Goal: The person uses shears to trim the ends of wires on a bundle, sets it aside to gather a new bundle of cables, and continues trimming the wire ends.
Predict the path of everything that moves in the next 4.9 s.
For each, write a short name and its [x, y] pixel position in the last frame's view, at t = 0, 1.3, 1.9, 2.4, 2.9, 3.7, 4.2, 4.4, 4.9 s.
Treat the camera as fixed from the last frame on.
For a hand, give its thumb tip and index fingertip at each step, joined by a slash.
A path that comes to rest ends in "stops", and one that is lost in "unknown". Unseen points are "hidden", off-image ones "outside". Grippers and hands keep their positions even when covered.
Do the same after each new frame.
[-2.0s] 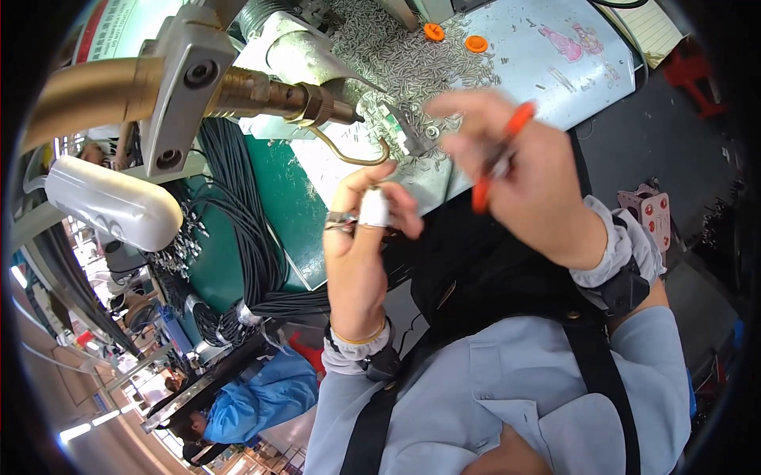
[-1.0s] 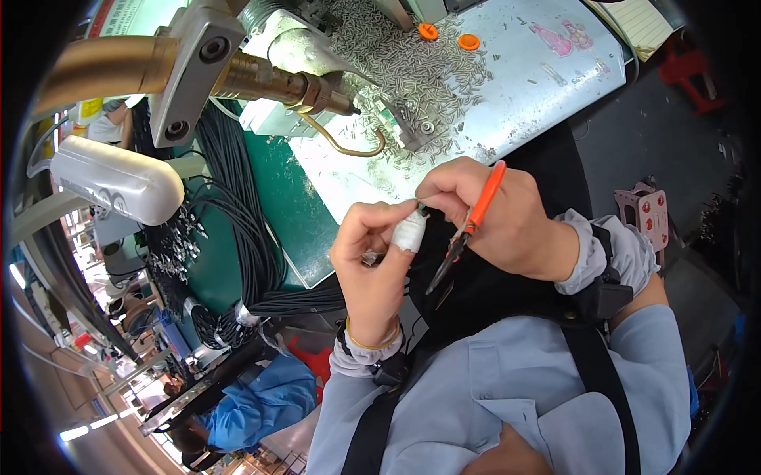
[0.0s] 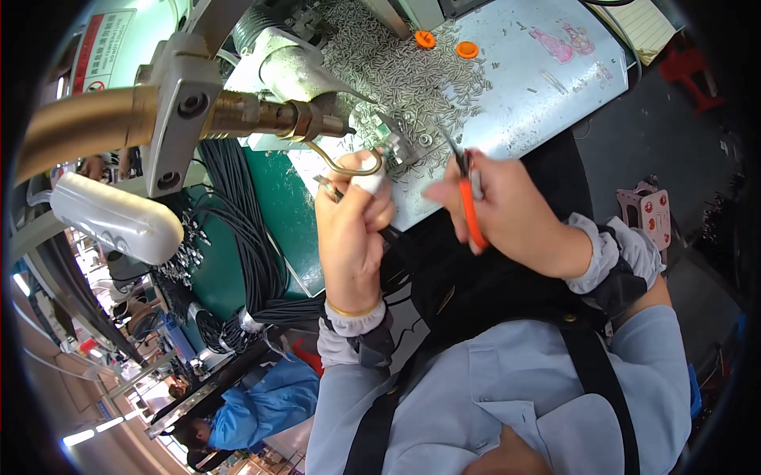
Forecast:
orange-handled shears: [466, 184] [461, 189] [465, 256] [486, 244] [477, 199] [463, 160] [406, 109] [406, 109] [445, 131]
small bunch of black cables: [375, 220] [383, 227] [398, 255] [397, 246] [398, 243] [378, 224] [367, 209] [367, 210] [373, 225]
left hand: [373, 171]/[373, 160] [392, 197]/[391, 184] [409, 238]/[390, 200] [395, 251]/[386, 212] [413, 237]/[397, 220] [375, 170]/[374, 161] [361, 155]/[364, 154] [360, 157]/[358, 156] [348, 167]/[372, 159]
right hand: [430, 196]/[460, 209] [419, 190]/[415, 175] [424, 200]/[415, 185] [437, 230]/[428, 218] [430, 217]/[427, 202] [424, 184]/[446, 198] [398, 126]/[407, 131] [398, 127]/[405, 129] [413, 153]/[423, 156]

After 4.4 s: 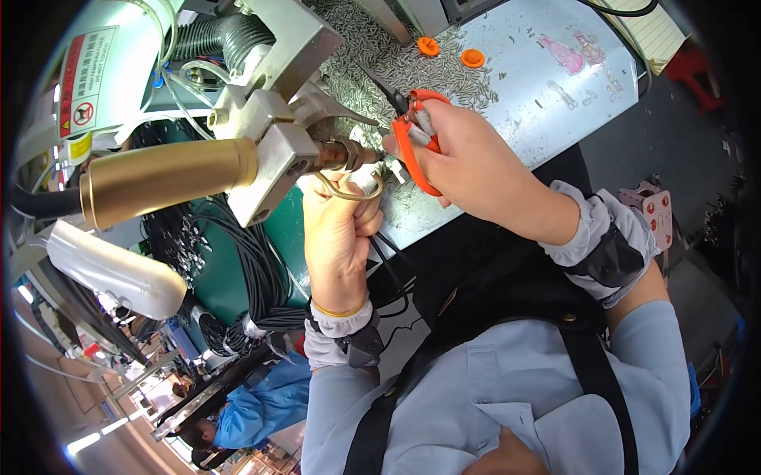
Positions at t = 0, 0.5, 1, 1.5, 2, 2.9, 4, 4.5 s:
orange-handled shears: [408, 122] [448, 150] [448, 184] [486, 259] [472, 240] [461, 146] [428, 130] [541, 179]
small bunch of black cables: [369, 228] [375, 244] [426, 258] [399, 261] [396, 263] [377, 238] [374, 242] hidden
left hand: [360, 173]/[358, 172] [348, 187]/[373, 175] [388, 230]/[415, 210] [386, 266]/[388, 232] [413, 255]/[395, 233] [365, 173]/[367, 162] [371, 184]/[371, 170] [275, 249]/[237, 242]
right hand: [400, 142]/[406, 143] [416, 174]/[426, 175] [417, 229]/[432, 212] [435, 247]/[422, 235] [433, 231]/[435, 223] [422, 175]/[446, 184] [406, 146]/[426, 152] [483, 179]/[496, 193]

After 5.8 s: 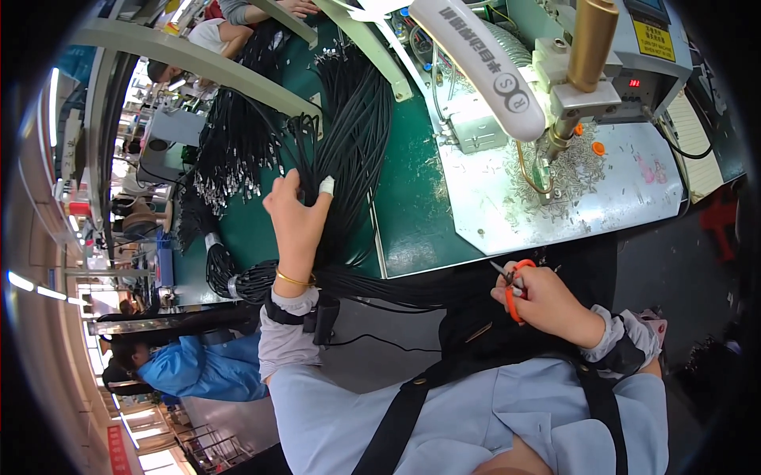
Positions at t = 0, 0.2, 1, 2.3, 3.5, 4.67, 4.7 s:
orange-handled shears: [511, 283] [488, 289] [340, 218] [424, 322] [495, 280] [529, 303] [533, 300]
bundle of black cables with metal connectors: [312, 184] [311, 201] [199, 318] [348, 307] [379, 279] [379, 248] [365, 244]
left hand: [319, 184]/[305, 176] [321, 174]/[328, 169] [163, 313]/[158, 303] [355, 321]/[352, 277] [421, 279]/[418, 255] [390, 219]/[389, 207] [372, 221]/[372, 210]
right hand: [497, 297]/[507, 295] [477, 301]/[487, 298] [346, 221]/[335, 204] [385, 333]/[389, 315] [457, 283]/[450, 271] [520, 302]/[510, 289] [523, 301]/[513, 288]

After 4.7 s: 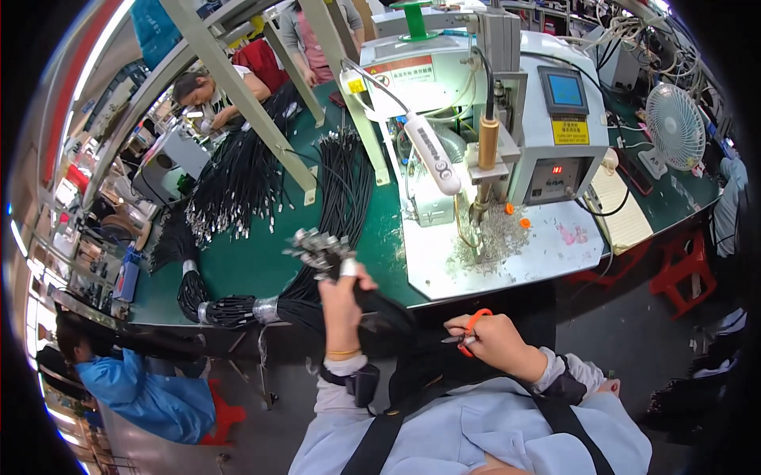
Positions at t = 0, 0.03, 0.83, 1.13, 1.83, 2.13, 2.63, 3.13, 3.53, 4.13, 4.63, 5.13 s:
orange-handled shears: [467, 336] [471, 334] [523, 319] [521, 328] [495, 312] [481, 310] [472, 324] [504, 290] [496, 316] [494, 307] [493, 304] [476, 305]
bundle of black cables with metal connectors: [347, 285] [336, 283] [450, 307] [479, 313] [448, 292] [449, 299] [445, 298] [443, 283] [437, 286] [437, 291] [433, 284] [435, 281]
left hand: [359, 263]/[359, 255] [344, 264]/[345, 257] [465, 317]/[468, 307] [501, 320]/[506, 304] [468, 299]/[468, 289] [467, 306]/[471, 293] [467, 300]/[470, 286] [458, 294]/[464, 283] [453, 299]/[457, 284] [459, 301]/[458, 289] [457, 293]/[452, 279] [459, 286]/[455, 273]
right hand: [460, 336]/[450, 324] [463, 336]/[453, 324] [484, 310]/[486, 267] [485, 340]/[476, 286] [461, 314]/[458, 269] [464, 316]/[460, 275] [458, 310]/[456, 276] [484, 282]/[480, 271] [478, 298]/[479, 281] [481, 295]/[483, 287] [477, 313]/[499, 307] [467, 310]/[488, 314]

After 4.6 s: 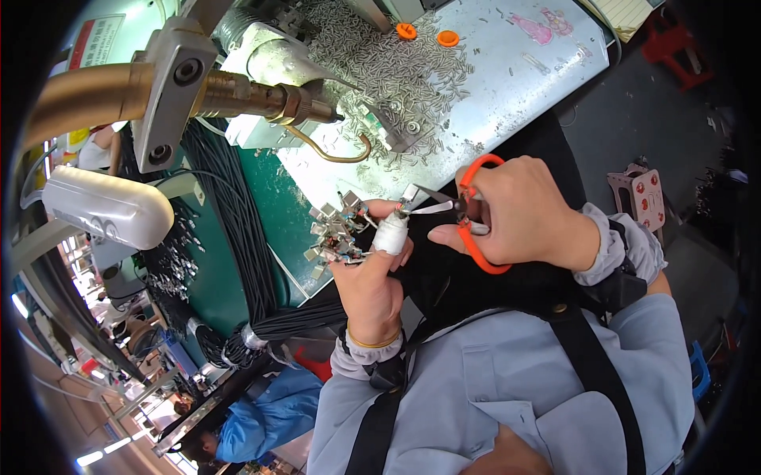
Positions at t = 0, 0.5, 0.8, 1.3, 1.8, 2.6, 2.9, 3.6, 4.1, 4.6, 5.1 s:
orange-handled shears: [464, 209] [441, 211] [460, 165] [391, 95] [391, 96] [507, 134] [501, 203] [443, 152] [471, 246] [466, 254] [483, 217]
bundle of black cables with metal connectors: [354, 240] [353, 236] [345, 199] [342, 196] [343, 198] [360, 233] [368, 228] [375, 239] [357, 242] stops
left hand: [397, 231]/[380, 207] [394, 218]/[378, 197] [359, 166]/[358, 153] [343, 145]/[351, 140] [344, 149]/[352, 142] [396, 221]/[387, 197] [385, 216]/[376, 191] [417, 231]/[409, 208] [391, 241]/[378, 200] [403, 244]/[392, 212] [404, 238]/[392, 216]
right hand: [445, 238]/[477, 208] [432, 228]/[467, 213] [429, 183]/[460, 183] [375, 121]/[402, 126] [378, 126]/[398, 125] [474, 151]/[489, 131] [462, 213]/[472, 198] [404, 196]/[413, 199] [429, 216]/[414, 204] [435, 215]/[427, 207] [434, 219]/[438, 205]

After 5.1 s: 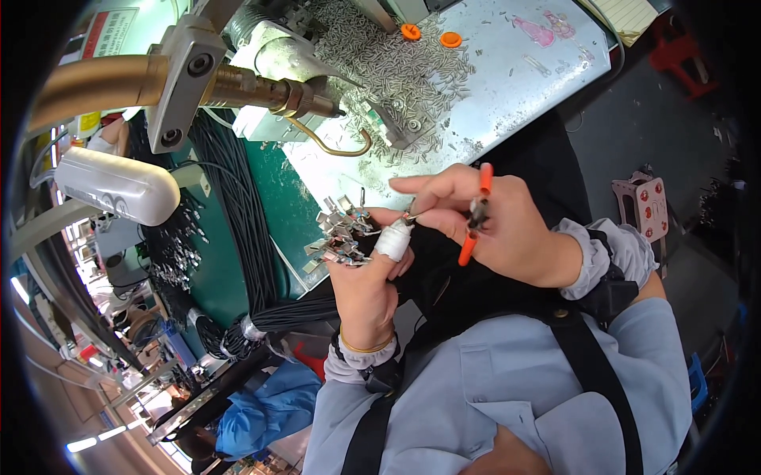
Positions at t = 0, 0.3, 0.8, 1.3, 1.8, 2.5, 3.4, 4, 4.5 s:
orange-handled shears: [477, 216] [448, 230] [453, 134] [387, 100] [397, 105] [446, 239] [465, 231] [459, 211] [458, 183]
bundle of black cables with metal connectors: [357, 241] [352, 245] [349, 194] [346, 194] [347, 198] [348, 226] [366, 247] [350, 234] [344, 198]
left hand: [400, 234]/[389, 213] [395, 234]/[382, 212] [352, 152]/[354, 139] [352, 153]/[349, 140] [355, 159]/[354, 145] [385, 228]/[389, 191] [407, 230]/[396, 201] [396, 217]/[387, 202] [363, 167]/[361, 155]
right hand: [429, 216]/[434, 203] [433, 247]/[468, 229] [417, 148]/[445, 161] [374, 120]/[403, 123] [383, 124]/[403, 123] [420, 196]/[405, 172] [433, 203]/[431, 197] [444, 231]/[469, 213] [436, 197]/[459, 202]

